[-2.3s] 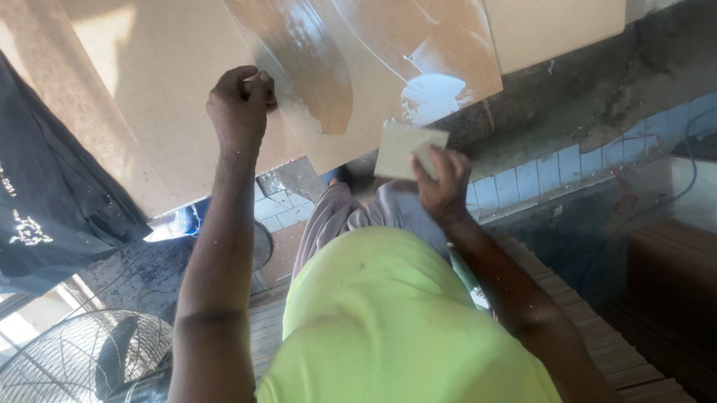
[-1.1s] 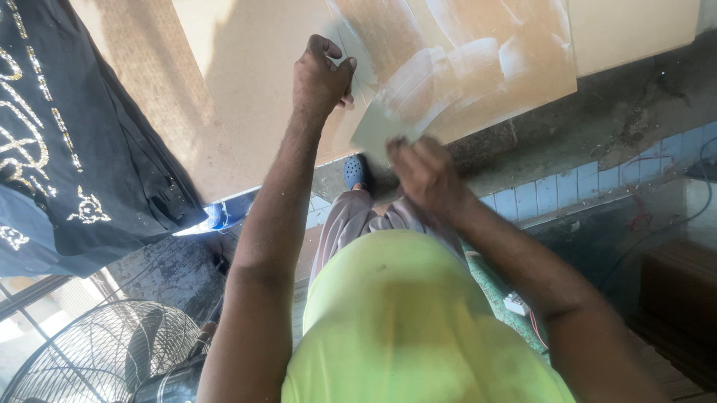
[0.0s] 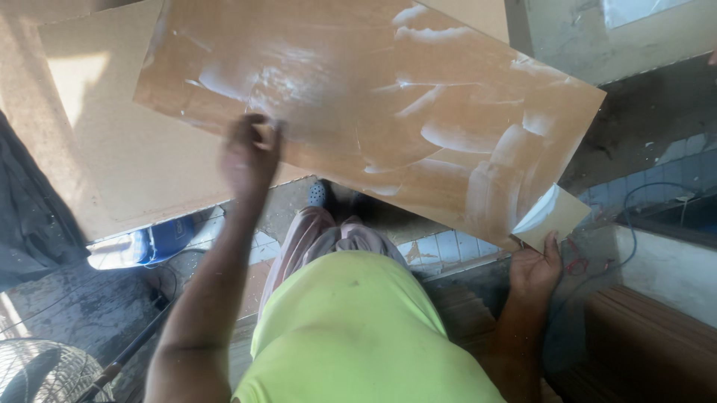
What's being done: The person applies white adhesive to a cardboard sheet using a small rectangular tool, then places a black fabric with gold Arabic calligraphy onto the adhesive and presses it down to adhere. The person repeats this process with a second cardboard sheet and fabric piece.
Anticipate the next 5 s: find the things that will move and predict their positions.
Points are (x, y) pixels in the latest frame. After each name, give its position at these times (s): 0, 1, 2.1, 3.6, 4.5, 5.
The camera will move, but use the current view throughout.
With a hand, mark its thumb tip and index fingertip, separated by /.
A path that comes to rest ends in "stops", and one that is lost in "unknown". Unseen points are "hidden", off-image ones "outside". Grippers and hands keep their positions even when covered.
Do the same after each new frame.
small rectangular glue spreader card: (551, 218) (543, 75) (320, 152) hidden hidden hidden
brown cardboard sheet: (364, 106) (292, 76) (286, 90) (294, 104) (272, 122) (272, 122)
black fabric with gold calligraphy: (28, 213) (28, 213) (28, 213) (28, 213) (28, 213) outside
left hand: (277, 126)/(260, 124) (175, 219)/(113, 188) (173, 216)/(99, 181) (138, 250)/(97, 239) (87, 244)/(59, 247) outside
right hand: (556, 233)/(553, 212) (545, 96)/(546, 89) (349, 152)/(347, 149) (481, 160)/(494, 154) unknown

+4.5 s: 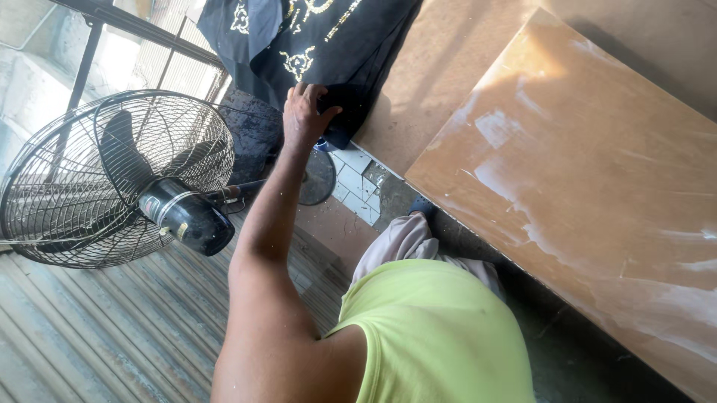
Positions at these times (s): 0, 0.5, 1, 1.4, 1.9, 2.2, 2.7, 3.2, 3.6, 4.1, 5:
black fabric with gold calligraphy: (314, 45) (308, 30) (299, 13) outside (284, 101) (260, 109) (278, 118) (269, 168) (551, 218) outside outside
left hand: (340, 108)/(326, 93) (251, 32)/(248, 33) outside (203, 12)/outside (135, 99)/(159, 95) (229, 36)/(248, 38) (327, 41)/(336, 42) (234, 51)/(240, 50) (296, 61)/(297, 60) (383, 96)/(376, 86) (539, 28)/outside

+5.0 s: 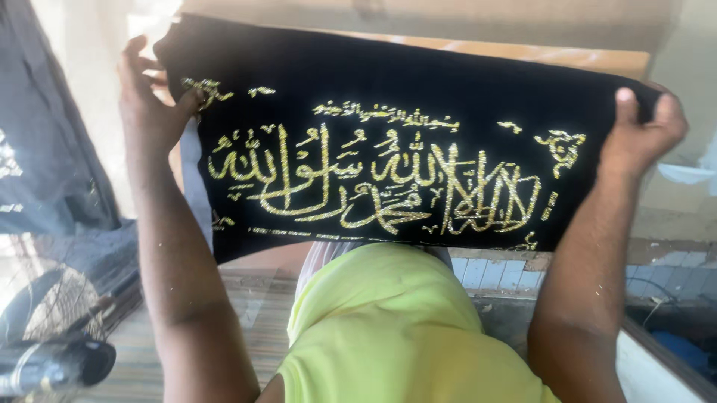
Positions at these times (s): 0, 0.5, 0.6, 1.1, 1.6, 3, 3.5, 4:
black fabric with gold calligraphy: (392, 151) (391, 150) (394, 149) (404, 143) (398, 140) (376, 121) (367, 149) (380, 126)
left hand: (189, 94)/(141, 46) (150, 125)/(145, 104) (146, 120)/(139, 96) (175, 69)/(167, 52) (123, 69)/(100, 56) (153, 7)/(157, 9) (170, 6)/(175, 13) (158, 36)/(165, 46)
right hand: (623, 102)/(642, 94) (629, 87)/(614, 82) (624, 89)/(612, 84) (627, 92)/(644, 95) (667, 87)/(657, 95) (634, 42)/(642, 52) unknown

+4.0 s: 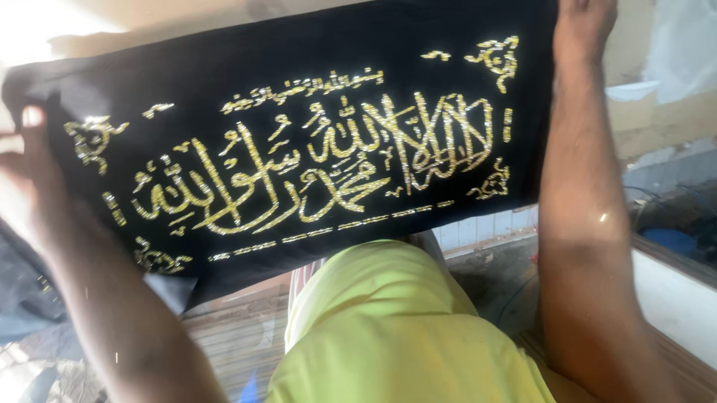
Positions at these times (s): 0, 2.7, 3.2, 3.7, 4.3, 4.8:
brown cardboard sheet: (331, 32) (331, 32) (526, 134) (529, 129) hidden hidden
black fabric with gold calligraphy: (308, 146) (385, 161) (397, 163) (388, 157) (335, 153) (323, 144)
right hand: outside/(553, 5) (552, 184)/(552, 183) (555, 149)/(562, 153) (555, 143)/(554, 153) (526, 124)/(532, 130) (523, 111)/(526, 113)

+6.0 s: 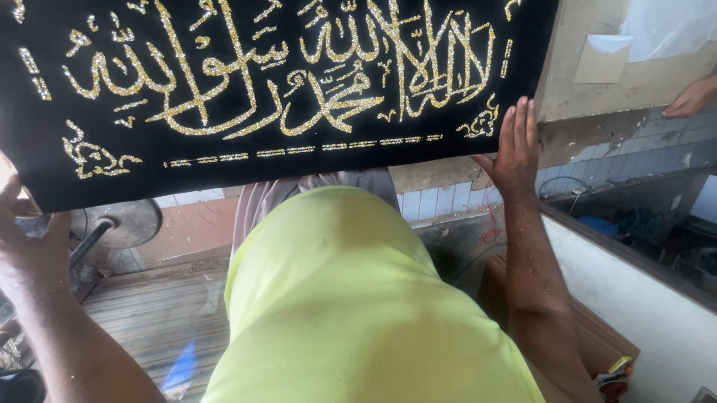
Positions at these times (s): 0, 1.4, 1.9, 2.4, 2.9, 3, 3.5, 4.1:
black fabric with gold calligraphy: (280, 73) (315, 39) stops
left hand: (69, 218)/(23, 200) outside (90, 30)/outside (92, 60)/outside (119, 113)/(9, 69) (122, 116)/(14, 70) (123, 118)/(18, 71) (455, 123)/(429, 66)
right hand: (470, 150)/(513, 107) outside (495, 4)/outside (501, 32)/outside (506, 68)/(564, 23) (508, 73)/(567, 27) (509, 87)/(574, 42) outside

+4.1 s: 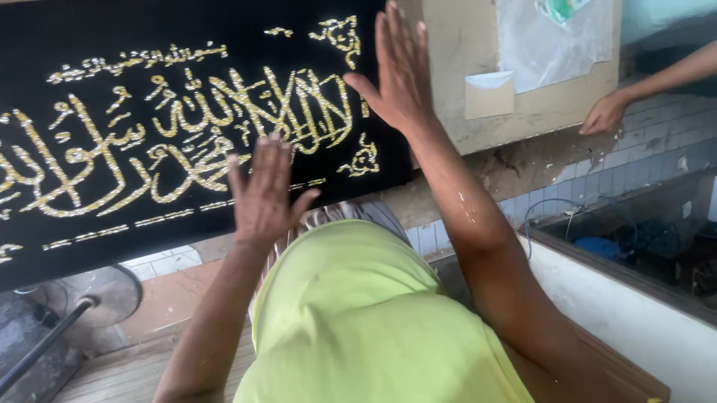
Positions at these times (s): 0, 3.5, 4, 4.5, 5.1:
left hand: (311, 189)/(276, 145) (145, 262)/(80, 260) (96, 258)/(29, 263) (94, 255)/(26, 265) (88, 248)/(8, 253)

